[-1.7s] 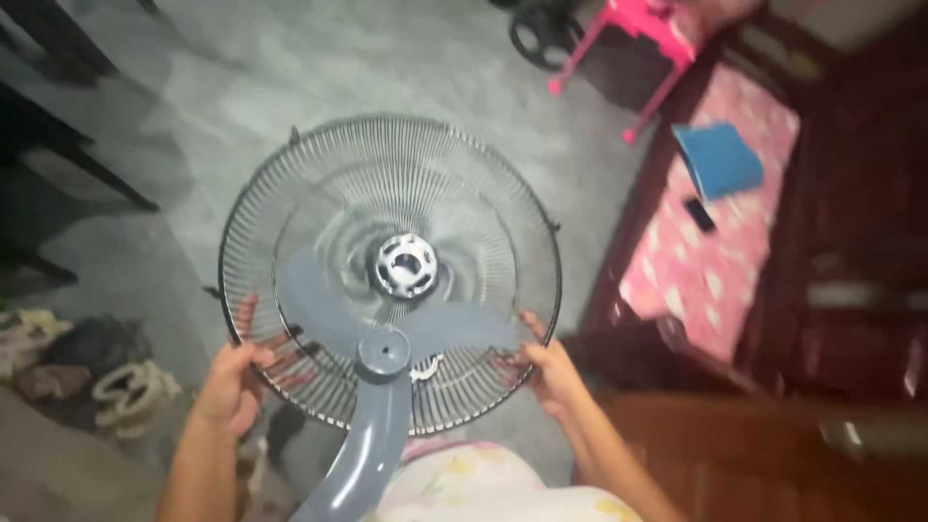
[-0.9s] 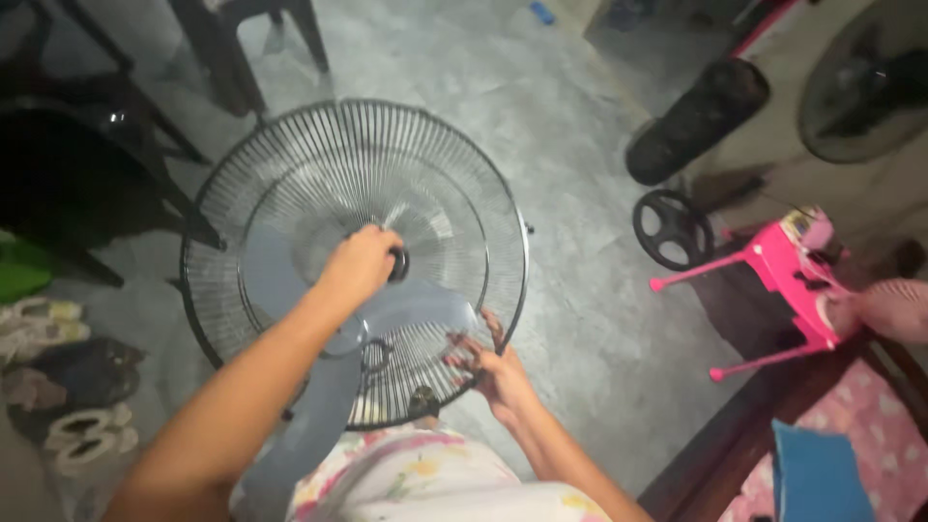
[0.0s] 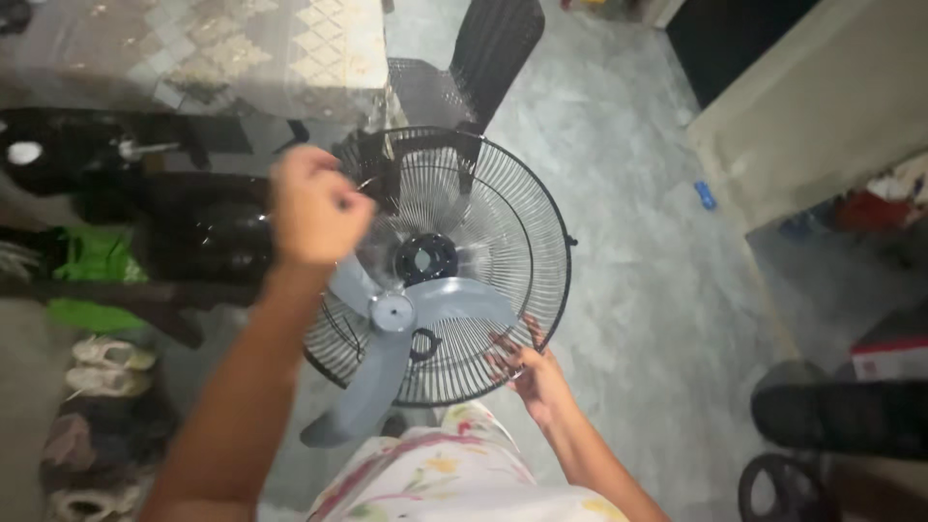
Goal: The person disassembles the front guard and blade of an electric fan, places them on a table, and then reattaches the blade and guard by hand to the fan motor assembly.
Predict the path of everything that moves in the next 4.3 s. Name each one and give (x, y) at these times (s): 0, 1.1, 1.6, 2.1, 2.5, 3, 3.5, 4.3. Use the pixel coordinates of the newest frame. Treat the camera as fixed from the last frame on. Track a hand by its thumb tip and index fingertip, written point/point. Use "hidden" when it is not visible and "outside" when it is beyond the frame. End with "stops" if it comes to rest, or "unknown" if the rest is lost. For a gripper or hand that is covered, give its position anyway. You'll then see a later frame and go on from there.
black wire front fan guard with clips: (431, 264) outside outside outside outside outside stops
black wire rear fan guard: (428, 261) outside outside outside outside outside outside outside
gray three-blade fan propeller: (392, 312) (309, 16) outside (287, 9) outside outside outside outside
black plastic guard locking ring: (422, 344) hidden outside outside stops
small black blade cap nut: (345, 203) (277, 61) (297, 39) (297, 23) (296, 11) (296, 11) (301, 20) hidden
left hand: (359, 204)/(349, 201) (279, 38)/(273, 20) (295, 10)/outside (349, 12)/(344, 6) (348, 19)/(345, 16) (346, 24)/(337, 15) (333, 27)/(307, 11) outside
right hand: (516, 359)/(524, 315) (394, 50)/(398, 36) (371, 11)/(386, 32) (337, 2)/outside outside outside outside outside

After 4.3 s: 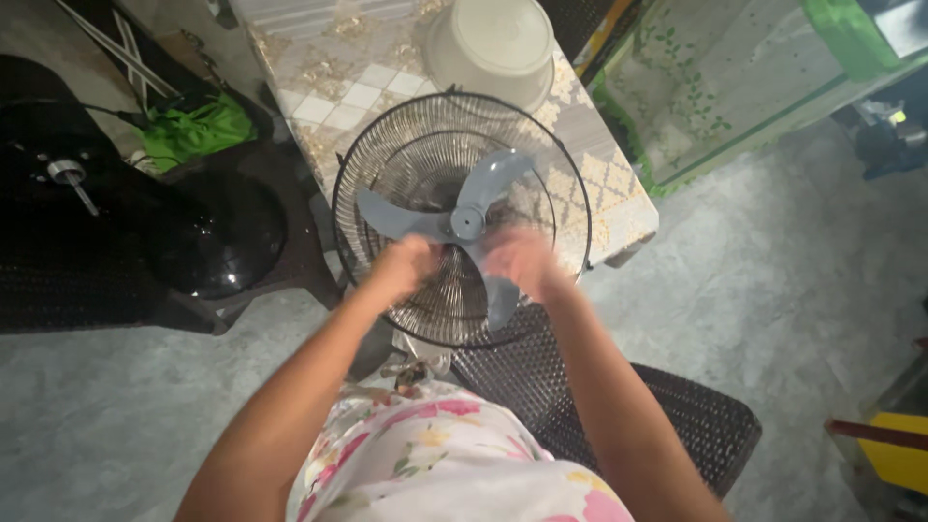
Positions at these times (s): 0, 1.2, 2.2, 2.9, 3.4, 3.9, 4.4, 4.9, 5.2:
black wire rear fan guard: (454, 206) (455, 202) (450, 209) (457, 213) (462, 222) (459, 212) (455, 213) (420, 199) (382, 165)
gray three-blade fan propeller: (467, 220) (467, 220) (467, 220) (467, 226) (501, 184) (473, 219) (476, 222) (530, 185) (544, 194)
small black blade cap nut: hidden hidden (438, 287) (478, 293) (478, 293) (478, 293) (478, 293) (478, 293) hidden
left hand: (430, 257)/(435, 246) (460, 238)/(459, 233) (431, 310)/(444, 290) (410, 297)/(414, 279) (376, 273)/(352, 241) (360, 268)/(334, 246) (354, 270)/(335, 260) (336, 269)/(308, 239) (279, 235)/(242, 193)
right hand: (508, 234)/(493, 224) (495, 236)/(486, 251) (461, 307)/(462, 283) (491, 271)/(502, 269) (512, 241)/(546, 204) (492, 276)/(518, 234) (493, 286)/(530, 246) (541, 267)/(583, 225) (539, 274)/(580, 245)

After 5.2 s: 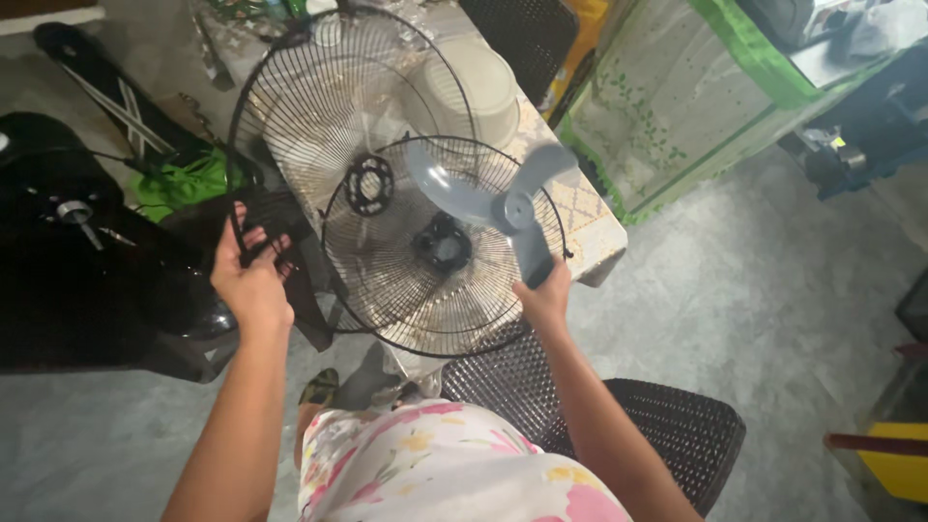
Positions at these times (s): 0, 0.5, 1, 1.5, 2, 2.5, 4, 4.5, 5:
black wire rear fan guard: (368, 184) (382, 137) (337, 114) (38, 211) outside outside outside outside outside
gray three-blade fan propeller: (516, 210) (486, 274) (470, 256) (440, 256) stops
left hand: (275, 249)/(242, 211) (283, 231)/(277, 180) (189, 216)/(130, 161) outside outside outside outside outside outside
right hand: (518, 284)/(553, 255) (525, 321)/(542, 282) (478, 233)/(513, 203) (326, 185)/(346, 142) (5, 158)/outside (71, 250)/(79, 196) (77, 123)/(84, 115) (89, 110)/(100, 96) (79, 105)/(91, 92)

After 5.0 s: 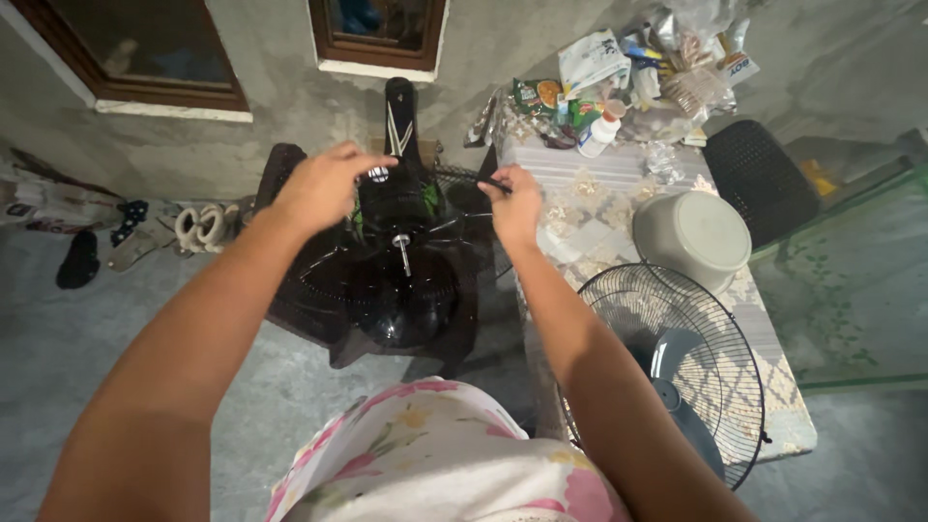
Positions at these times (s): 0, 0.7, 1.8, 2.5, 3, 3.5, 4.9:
black wire rear fan guard: (402, 236) (400, 232) (408, 226) (417, 229) (406, 227) (404, 221) (371, 208)
black plastic guard locking ring: hidden hidden hidden (603, 368) (583, 380) (513, 290) (396, 243)
left hand: (346, 191)/(393, 161) (343, 200)/(387, 167) (356, 199)/(395, 164) (352, 193)/(377, 173) (361, 184)/(391, 160) (363, 184)/(391, 157) (363, 171)/(376, 158)
right hand: (480, 186)/(495, 181) (481, 183)/(484, 175) (479, 196)/(509, 157) (605, 366)/(614, 363) (586, 361)/(604, 363) (531, 275)/(520, 271) (402, 241)/(410, 243)

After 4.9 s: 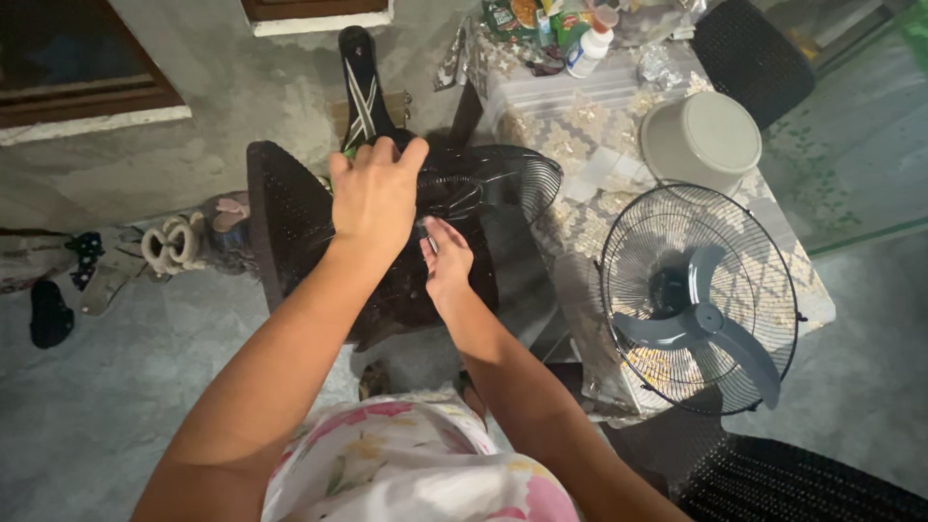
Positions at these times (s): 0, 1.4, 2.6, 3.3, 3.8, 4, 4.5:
left hand: (403, 172)/(415, 154) (403, 174)/(415, 151) (401, 176)/(417, 150) (402, 175)/(415, 155) (381, 181)/(397, 147) (377, 181)/(396, 145) (391, 179)/(404, 152)
right hand: (432, 226)/(438, 224) (415, 226)/(435, 227) (444, 216)/(436, 227) (445, 225)/(405, 241) (440, 217)/(407, 238) (443, 218)/(406, 238) (419, 231)/(414, 238)

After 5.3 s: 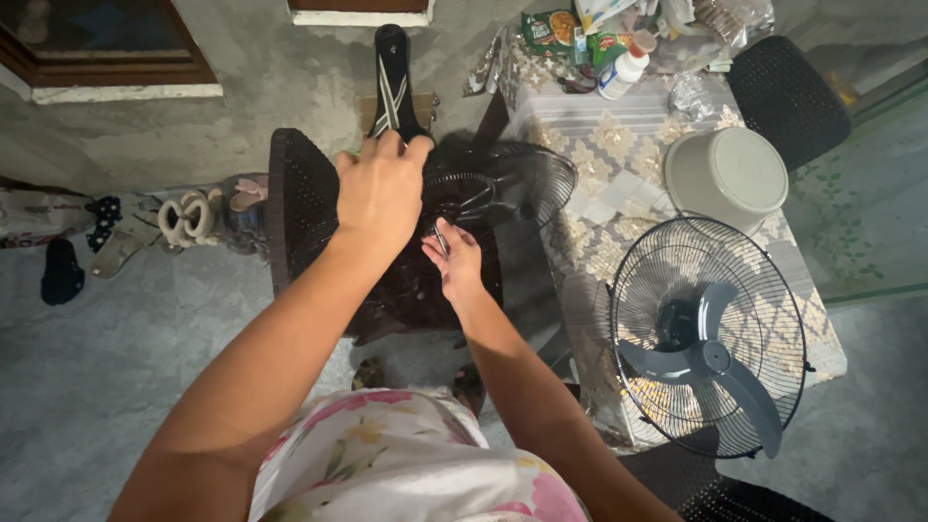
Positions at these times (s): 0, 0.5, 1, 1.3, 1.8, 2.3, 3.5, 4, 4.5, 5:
left hand: (407, 173)/(421, 149) (407, 191)/(426, 154) (410, 190)/(434, 150) (418, 166)/(439, 135) (402, 159)/(430, 128) (412, 171)/(438, 140) (417, 191)/(447, 157) (419, 191)/(447, 155) (422, 194)/(450, 161) (424, 200)/(446, 162)
right hand: (441, 220)/(442, 225) (446, 226)/(443, 231) (451, 220)/(441, 229) (450, 219)/(439, 221) (424, 225)/(441, 219) (450, 221)/(419, 235) (450, 233)/(424, 242) (424, 236)/(453, 230) (445, 233)/(448, 239) (446, 227)/(426, 239)

